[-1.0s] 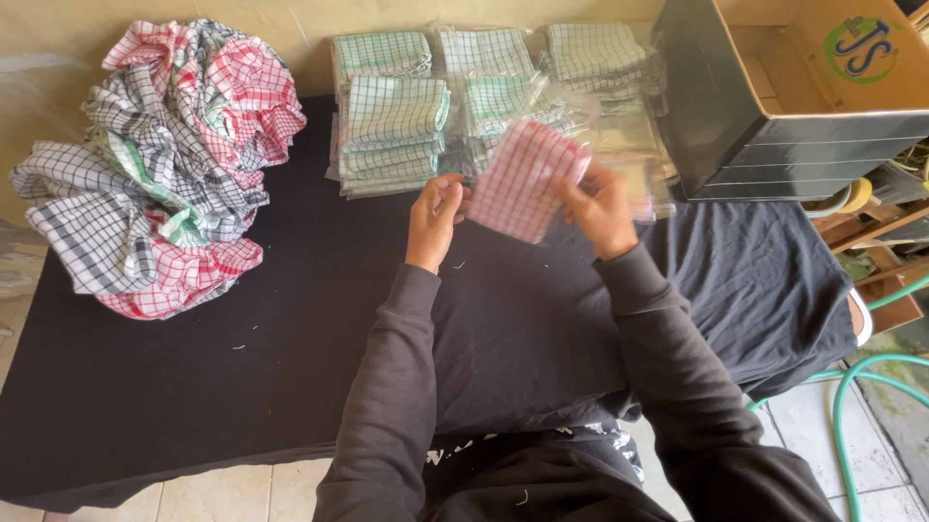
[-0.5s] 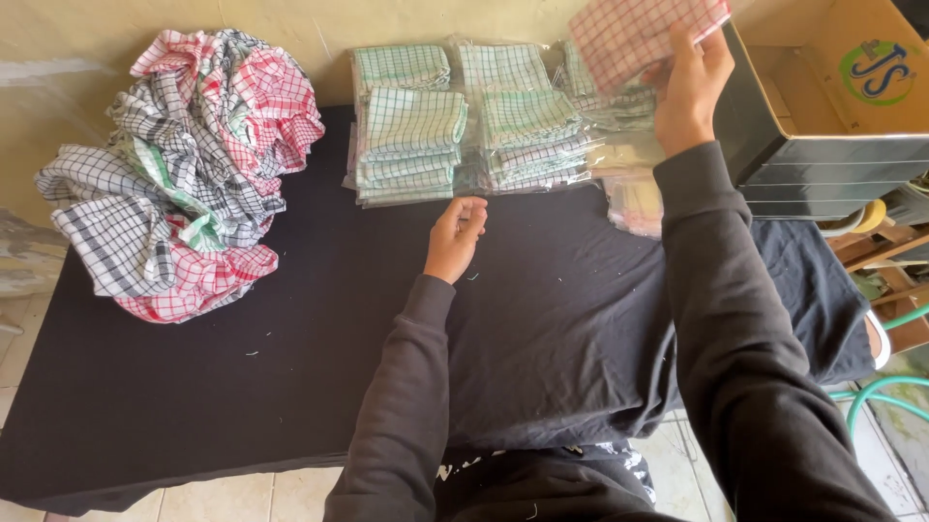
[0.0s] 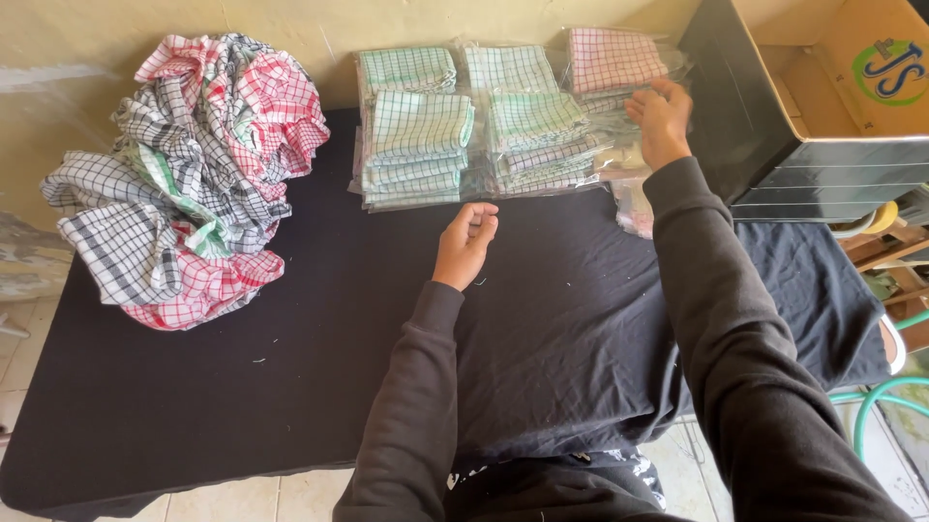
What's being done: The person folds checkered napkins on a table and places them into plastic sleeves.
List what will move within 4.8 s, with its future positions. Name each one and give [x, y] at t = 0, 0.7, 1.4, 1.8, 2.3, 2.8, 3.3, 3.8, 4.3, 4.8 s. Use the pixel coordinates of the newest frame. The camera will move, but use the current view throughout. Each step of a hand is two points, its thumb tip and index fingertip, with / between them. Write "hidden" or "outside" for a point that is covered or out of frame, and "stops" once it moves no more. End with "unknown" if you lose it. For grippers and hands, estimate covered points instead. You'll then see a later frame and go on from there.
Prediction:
red and white checkered napkin: [276, 93] [276, 93] [276, 93] [283, 87] [370, 51] [509, 240] [563, 246] [551, 222] [475, 133] [552, 233]
left hand: [492, 218]/[498, 215] [459, 218]/[465, 216] [331, 120]/[302, 96] [311, 113]/[263, 90] outside [530, 138]/[530, 144] [529, 179]/[533, 172] [433, 151]/[445, 144] [268, 107]/[295, 55] [452, 326]/[455, 298]
right hand: [651, 95]/[652, 83] [613, 195]/[608, 184] [606, 196]/[597, 190] [607, 197]/[598, 191] [613, 195]/[602, 191] [538, 245]/[533, 193] [637, 171]/[623, 186] [654, 173]/[649, 164] [717, 117]/[697, 113] [734, 132]/[704, 118]

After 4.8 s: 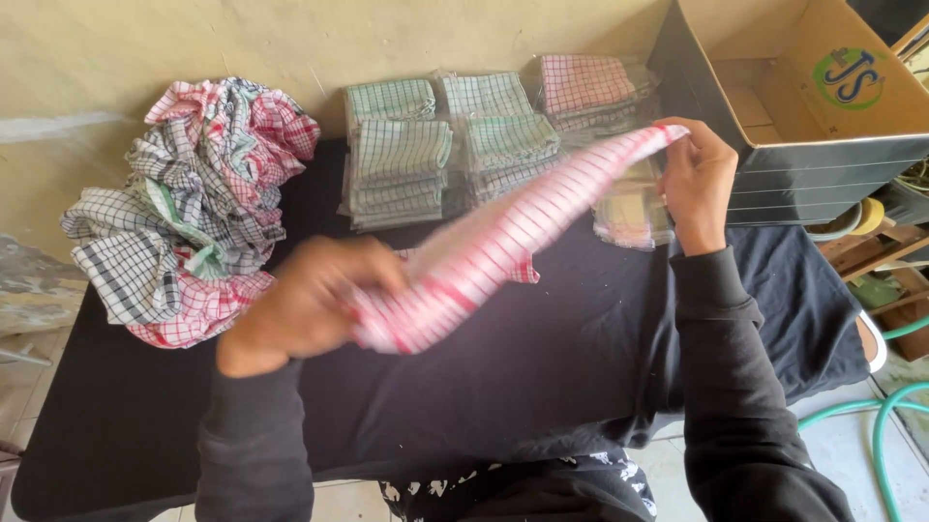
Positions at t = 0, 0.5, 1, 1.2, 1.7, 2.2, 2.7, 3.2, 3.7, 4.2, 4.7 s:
red and white checkered napkin: [496, 244] [532, 335] [542, 336] [528, 315] [494, 296] [468, 281] [462, 298] stops
left hand: [396, 330]/[405, 306] [564, 213]/[570, 168] [502, 309]/[509, 297] [421, 259]/[425, 251] [342, 191]/[331, 191] [323, 187]/[321, 187] [321, 269]/[320, 260] [370, 224]/[348, 210] [360, 223]/[353, 221] [333, 273]/[312, 232] [375, 336]/[344, 284]
right hand: [682, 144]/[653, 133] [650, 197]/[640, 189] [695, 196]/[689, 184] [652, 194]/[642, 180] [614, 172]/[596, 142] [601, 174]/[593, 148] [609, 256]/[584, 259] [571, 229]/[566, 206] [563, 210]/[566, 201] [574, 276]/[583, 204] [583, 313]/[597, 253]

